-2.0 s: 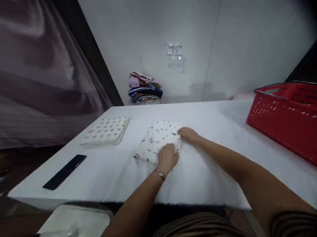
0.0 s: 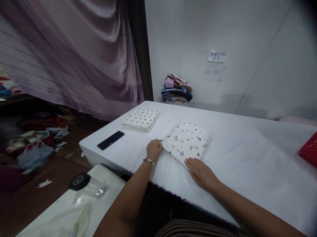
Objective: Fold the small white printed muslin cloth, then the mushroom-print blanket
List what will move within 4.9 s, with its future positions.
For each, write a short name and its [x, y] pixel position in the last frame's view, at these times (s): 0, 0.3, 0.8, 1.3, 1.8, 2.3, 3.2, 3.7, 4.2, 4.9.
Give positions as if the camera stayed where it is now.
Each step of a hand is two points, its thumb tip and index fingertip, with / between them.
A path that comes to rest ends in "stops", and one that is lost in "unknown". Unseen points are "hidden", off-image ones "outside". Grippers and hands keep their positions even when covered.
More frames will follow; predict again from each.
white printed muslin cloth: [186, 142] [185, 142] [185, 142] [185, 141] [183, 141] [182, 141] [184, 135] stops
left hand: [160, 146]/[163, 142] [159, 145]/[162, 140] [178, 144]/[175, 137] [177, 144]/[175, 136] [189, 150]/[186, 142] [188, 150]/[186, 141] [163, 150]/[172, 149] [204, 148]/[204, 148] [207, 145]/[205, 149] [209, 147]/[207, 149]
right hand: [192, 172]/[184, 163] [191, 172]/[183, 163] [188, 175]/[183, 162] [186, 144]/[191, 138] [193, 137]/[194, 132] [198, 133]/[199, 131] [208, 141]/[211, 143] [214, 144]/[216, 148] [212, 148]/[213, 149] [214, 147]/[214, 148]

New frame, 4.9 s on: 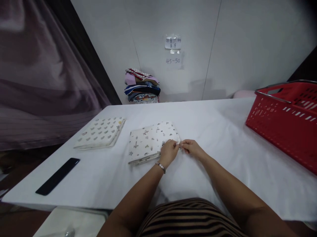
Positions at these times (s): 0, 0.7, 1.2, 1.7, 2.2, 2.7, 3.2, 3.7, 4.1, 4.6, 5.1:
left hand: [178, 146]/[177, 148] [178, 147]/[179, 147] [174, 143]/[174, 143] [177, 146]/[177, 146] [177, 146]/[176, 144] [176, 144]/[176, 140] [177, 146]/[177, 141] [177, 147]/[178, 140] stops

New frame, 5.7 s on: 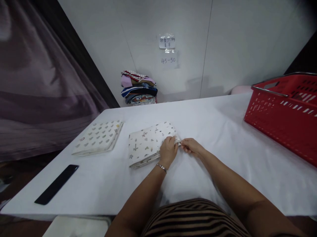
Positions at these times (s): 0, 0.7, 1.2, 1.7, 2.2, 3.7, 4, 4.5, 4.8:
left hand: [175, 144]/[176, 138] [175, 142]/[175, 136] [176, 144]/[177, 137] [177, 146]/[178, 139] [179, 150]/[181, 144] [142, 170]/[146, 160] [162, 157]/[161, 150] [173, 162]/[172, 149] [172, 161]/[172, 150]
right hand: [180, 143]/[183, 146] [181, 143]/[183, 146] [180, 144]/[183, 144] [182, 145]/[182, 140] [178, 140]/[181, 139] [184, 146]/[185, 141] [184, 146]/[184, 142] [184, 145]/[184, 138] [156, 153]/[154, 140]

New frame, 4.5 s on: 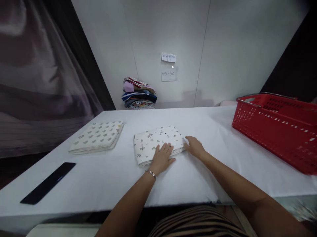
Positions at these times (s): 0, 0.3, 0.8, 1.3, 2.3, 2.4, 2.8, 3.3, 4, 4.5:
left hand: [174, 159]/[174, 147] [174, 157]/[174, 148] [162, 156]/[158, 147] [146, 147]/[143, 143] [150, 140]/[146, 136] [149, 140]/[145, 137] [147, 138]/[144, 136] [152, 136]/[147, 132] [150, 153]/[150, 146] [146, 161]/[155, 154]
right hand: [185, 143]/[184, 138] [161, 148]/[158, 138] [166, 145]/[168, 137] [163, 140]/[166, 132] [167, 133]/[170, 127] stops

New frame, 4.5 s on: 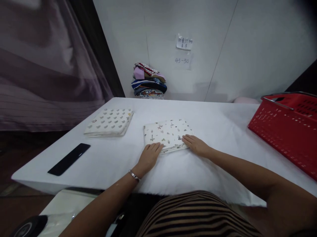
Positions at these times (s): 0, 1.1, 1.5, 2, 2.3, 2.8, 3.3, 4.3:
white printed muslin cloth: [168, 135] [167, 131] [173, 131] [175, 150] stops
left hand: [154, 152]/[164, 146] [151, 146]/[159, 136] [144, 122]/[144, 110] [154, 131]/[154, 129] [160, 131]/[160, 130] [159, 130]/[158, 132] [174, 147]/[172, 139] [171, 145]/[169, 137]
right hand: [189, 145]/[181, 140] [193, 134]/[184, 129] [203, 114]/[195, 106] [191, 127]/[187, 125] [187, 129]/[185, 128] [188, 125]/[188, 126] [199, 138]/[201, 143] [198, 139]/[200, 143]

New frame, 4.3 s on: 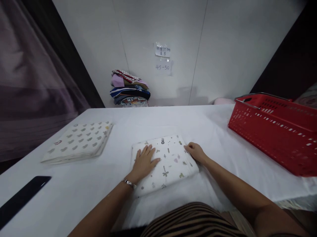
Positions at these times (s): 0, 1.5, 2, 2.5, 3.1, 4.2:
left hand: [158, 159]/[156, 149] [153, 141]/[154, 142] [153, 139]/[152, 142] [168, 147]/[166, 139] unknown
right hand: [185, 147]/[188, 151] [178, 133]/[179, 136] [178, 133]/[180, 136] [178, 133]/[181, 136] [189, 152]/[191, 157] [168, 152]/[171, 141]

